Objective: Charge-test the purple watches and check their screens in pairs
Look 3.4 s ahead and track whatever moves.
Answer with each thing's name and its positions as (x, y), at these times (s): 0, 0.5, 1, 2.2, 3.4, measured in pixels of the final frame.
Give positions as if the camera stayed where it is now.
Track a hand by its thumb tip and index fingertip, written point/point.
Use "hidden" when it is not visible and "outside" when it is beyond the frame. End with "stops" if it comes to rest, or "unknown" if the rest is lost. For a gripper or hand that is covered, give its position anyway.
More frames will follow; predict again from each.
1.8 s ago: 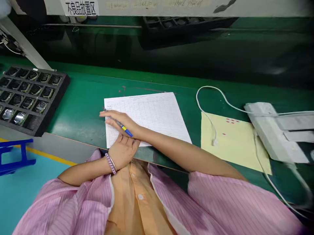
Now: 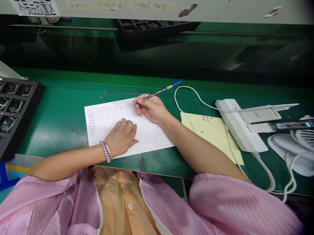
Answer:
blue ballpoint pen: (159, 91) (168, 93) (245, 91) (171, 100) (196, 88)
left hand: (137, 140)/(134, 124) (139, 138)/(138, 125) (140, 137)/(139, 124) (140, 138)/(139, 134) (142, 154)/(137, 137)
right hand: (134, 102)/(135, 101) (139, 103)/(142, 107) (174, 101)/(180, 104) (142, 111)/(145, 112) (154, 96)/(166, 100)

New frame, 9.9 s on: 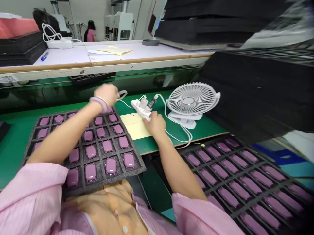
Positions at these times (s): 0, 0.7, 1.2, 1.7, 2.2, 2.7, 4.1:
white charging cable: (123, 98) (93, 107) (95, 103) (96, 107) (94, 106) (96, 103) (95, 104)
white charging cable: (186, 134) (160, 128) (154, 117) (153, 115) (153, 114) (155, 114) (154, 118)
left hand: (115, 96)/(111, 98) (45, 125)/(47, 126) (48, 125)/(50, 123) (48, 117)/(49, 123) (49, 119)/(49, 122) (66, 122)/(65, 121) (65, 116)/(66, 119)
right hand: (145, 120)/(151, 117) (133, 119)/(132, 119) (114, 109)/(114, 111) (114, 111)/(113, 113) (113, 108)/(112, 111) (113, 109)/(113, 112) (102, 111)/(99, 114)

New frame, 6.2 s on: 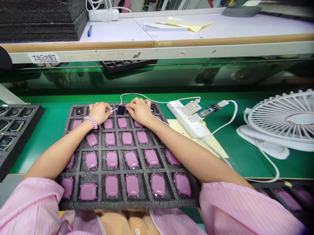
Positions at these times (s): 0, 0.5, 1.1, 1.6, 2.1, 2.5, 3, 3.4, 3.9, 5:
white charging cable: (135, 94) (140, 93) (137, 94) (136, 93) (137, 93) (128, 97) (118, 106) (126, 103) (130, 103) (131, 102)
white charging cable: (223, 126) (223, 127) (223, 127) (223, 128) (223, 128) (224, 128) (224, 129) (229, 129) (229, 130) (227, 133)
left hand: (110, 113)/(111, 114) (107, 102)/(106, 104) (108, 102)/(108, 108) (107, 103)/(107, 109) (108, 104)/(108, 109) (82, 97)/(82, 96) (77, 129)/(79, 123) (78, 125)/(78, 119) (80, 121)/(78, 123) (81, 121)/(78, 122)
right hand: (127, 107)/(124, 108) (127, 106)/(123, 107) (122, 115)/(120, 116) (116, 111)/(124, 113) (121, 111)/(127, 111) (119, 112)/(125, 112) (121, 114)/(121, 113) (151, 109)/(146, 109) (166, 121)/(159, 122) (161, 118)/(154, 119)

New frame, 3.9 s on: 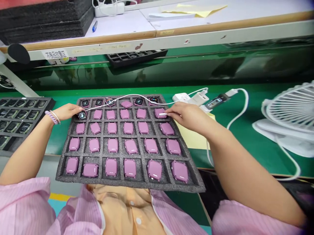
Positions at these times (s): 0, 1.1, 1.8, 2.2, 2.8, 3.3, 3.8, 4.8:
white charging cable: (132, 95) (134, 94) (134, 95) (134, 94) (132, 95) (130, 95) (134, 90) (136, 88)
white charging cable: (235, 119) (235, 124) (234, 125) (234, 124) (231, 118) (231, 120) (229, 124) (227, 124)
left hand: (85, 110)/(84, 114) (86, 111)/(83, 113) (86, 112)/(84, 115) (86, 112)/(84, 115) (85, 112)/(84, 115) (85, 112)/(84, 115) (99, 119)/(101, 116) (101, 109)/(99, 113)
right hand: (168, 112)/(162, 114) (165, 110)/(158, 111) (165, 111)/(159, 112) (167, 106)/(164, 107) (149, 110)/(145, 112) (147, 111)/(143, 112) (146, 110)/(143, 111) (149, 105)/(145, 108)

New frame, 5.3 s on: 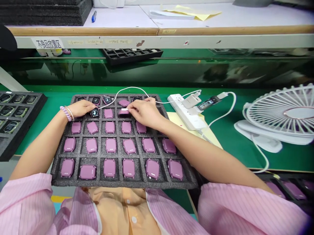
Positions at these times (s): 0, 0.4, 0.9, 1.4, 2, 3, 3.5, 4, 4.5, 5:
white charging cable: (133, 87) (134, 87) (136, 87) (138, 85) (139, 85) (140, 92) (133, 101) stops
white charging cable: (218, 119) (217, 119) (220, 118) (220, 119) (221, 119) (219, 119) (215, 120) (217, 122) (213, 125) (216, 124)
left hand: (98, 108)/(95, 113) (95, 106)/(94, 107) (110, 116)/(110, 110) (108, 106)/(107, 111) (108, 105)/(105, 111) (97, 99)/(94, 99) (79, 130)/(77, 127) (75, 124)/(74, 123) (79, 120)/(77, 125) (79, 119)/(74, 120)
right hand: (130, 110)/(126, 113) (128, 110)/(123, 111) (127, 110)/(124, 111) (129, 109)/(126, 111) (130, 108)/(126, 111) (171, 124)/(166, 125) (167, 124)/(160, 123) (166, 123)/(160, 123) (165, 125)/(161, 125) (164, 126)/(161, 125)

